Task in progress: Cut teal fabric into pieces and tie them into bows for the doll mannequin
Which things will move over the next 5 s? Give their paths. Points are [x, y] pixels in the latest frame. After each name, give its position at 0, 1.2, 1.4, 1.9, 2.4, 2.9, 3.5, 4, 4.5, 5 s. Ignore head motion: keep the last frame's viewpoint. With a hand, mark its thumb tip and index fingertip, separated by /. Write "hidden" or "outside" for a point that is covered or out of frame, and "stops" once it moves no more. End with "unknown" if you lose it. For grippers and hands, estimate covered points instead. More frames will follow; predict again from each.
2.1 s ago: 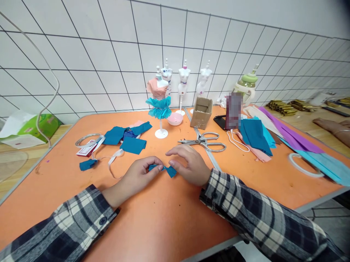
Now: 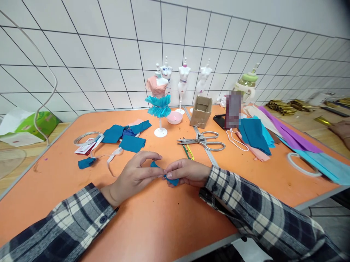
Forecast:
teal fabric bow: [166, 175] [164, 160] [165, 158] [169, 162] [168, 157] [164, 158] [167, 160] [165, 162] stops
left hand: [158, 171]/[166, 173] [166, 165]/[163, 166] [165, 165]/[164, 165] [166, 168]/[167, 170] [163, 163]/[166, 166] [165, 163]/[163, 161] [163, 161]/[166, 166] [160, 162]/[162, 161] [164, 162]/[163, 164] [164, 162]/[163, 166]
right hand: [165, 178]/[163, 177] [163, 165]/[167, 164] [166, 163]/[167, 162] [165, 165]/[168, 165] [164, 166]/[166, 161] [170, 161]/[164, 158] [167, 162]/[170, 159] [168, 166]/[166, 153] [168, 162]/[166, 158] [169, 159]/[166, 160]

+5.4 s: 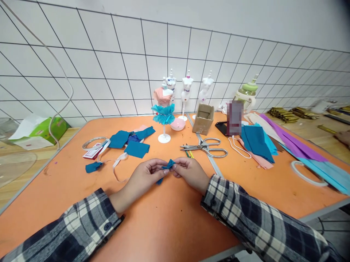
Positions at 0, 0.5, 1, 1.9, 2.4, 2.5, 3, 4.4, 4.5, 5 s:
teal fabric bow: [166, 168] [161, 166] [164, 167] [169, 165] [171, 164] [169, 168] [171, 174] [164, 155] [164, 164] [170, 169]
left hand: [170, 171]/[169, 165] [164, 162]/[160, 158] [165, 166]/[162, 163] [168, 171]/[171, 172] [172, 173]/[170, 166] [168, 167]/[167, 167] [170, 170]/[168, 175] [167, 167]/[167, 158] [168, 167]/[166, 165] [170, 174]/[168, 164]
right hand: [169, 166]/[170, 167] [160, 183]/[171, 174] [162, 182]/[170, 178] [175, 165]/[177, 172] [174, 166]/[171, 169] [171, 169]/[170, 174] [169, 170]/[172, 166] [173, 165]/[176, 154] [176, 163]/[179, 152] [172, 171]/[172, 154]

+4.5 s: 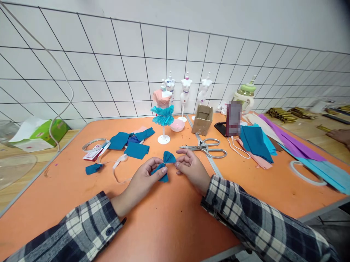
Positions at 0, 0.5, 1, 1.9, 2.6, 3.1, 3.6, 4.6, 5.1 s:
teal fabric bow: [164, 164] [170, 169] [165, 164] [150, 156] [144, 153] [151, 156] [155, 159] [157, 162] [157, 163]
left hand: [168, 168]/[166, 166] [170, 174]/[168, 164] [165, 166]/[165, 166] [153, 154]/[148, 155] [147, 150]/[140, 145] [154, 155]/[148, 149] [158, 158]/[152, 150] [161, 161]/[155, 153] [161, 162]/[156, 154]
right hand: [176, 163]/[178, 152] [172, 171]/[172, 154] [167, 171]/[172, 160] [208, 157]/[202, 142] [214, 153]/[213, 133] [207, 141]/[207, 141] [218, 142]/[212, 138] [209, 146]/[207, 142] [210, 147]/[210, 151]

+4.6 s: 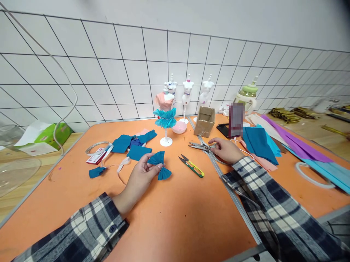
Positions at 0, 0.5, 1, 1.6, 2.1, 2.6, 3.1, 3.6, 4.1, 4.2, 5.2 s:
teal fabric bow: [160, 165] [161, 166] [159, 164] [155, 160] [157, 160] [156, 160] [157, 160] [158, 160] [158, 161] [158, 161] [172, 178]
yellow-green thread snips: [192, 167] [192, 167] [190, 164] [181, 160] [177, 169] [175, 171] [175, 171] [175, 171] [176, 171] [177, 170] [184, 165]
left hand: [164, 164]/[158, 156] [164, 165]/[159, 157] [162, 162]/[156, 154] [158, 159]/[151, 154] [158, 159]/[152, 153] [158, 160]/[151, 152] [159, 160]/[154, 153] [160, 160]/[154, 153] [161, 160]/[155, 154] [161, 160]/[155, 154] [173, 181]/[177, 169]
right hand: [211, 148]/[209, 144] [213, 149]/[213, 153] [191, 166]/[198, 162] [181, 165]/[180, 160] [175, 175]/[177, 170] [174, 176]/[176, 171] [173, 178]/[175, 171] [174, 177]/[175, 172] [174, 176]/[175, 173] [175, 174]/[176, 172] [174, 177]/[177, 172]

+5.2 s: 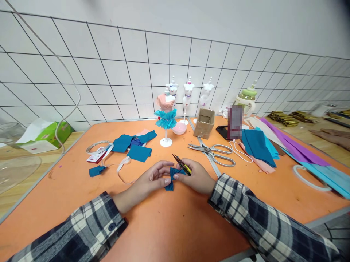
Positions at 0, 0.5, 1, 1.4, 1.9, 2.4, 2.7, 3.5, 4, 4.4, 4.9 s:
teal fabric bow: [172, 178] [159, 162] [163, 166] [164, 166] [164, 167] [163, 167] [164, 167] [166, 171] stops
yellow-green thread snips: [183, 165] [176, 164] [174, 169] stops
left hand: [173, 180]/[176, 169] [162, 163]/[161, 162] [166, 166]/[166, 168] [166, 167]/[168, 169] [165, 165]/[167, 168] [165, 165]/[165, 168] [166, 165]/[165, 168] [169, 169]/[169, 173] stops
right hand: [173, 177]/[176, 172] [177, 169]/[177, 172] [174, 175]/[175, 175] [174, 174]/[176, 176] [174, 174]/[175, 176] [174, 175]/[179, 179] stops

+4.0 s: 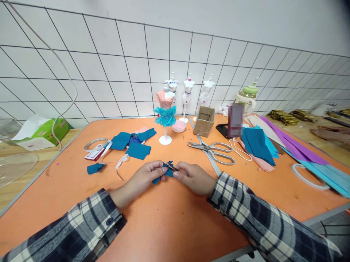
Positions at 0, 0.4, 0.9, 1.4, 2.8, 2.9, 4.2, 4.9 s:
teal fabric bow: [166, 171] [166, 171] [166, 170] [170, 172] [159, 164] [158, 165] [165, 173] [164, 165]
yellow-green thread snips: [173, 168] [175, 168] [174, 168] [175, 169] [181, 170] stops
left hand: [168, 168]/[168, 173] [168, 168]/[167, 174] [168, 168]/[168, 173] [171, 172]/[170, 179] [159, 162]/[162, 161] [160, 162]/[164, 161] [163, 172]/[169, 166] [170, 168]/[170, 169]
right hand: [173, 174]/[177, 177] [174, 173]/[179, 175] [174, 174]/[178, 177] [173, 175]/[176, 178] [183, 151]/[181, 154] [188, 143]/[186, 144] [174, 167]/[167, 167] [173, 160]/[172, 154]

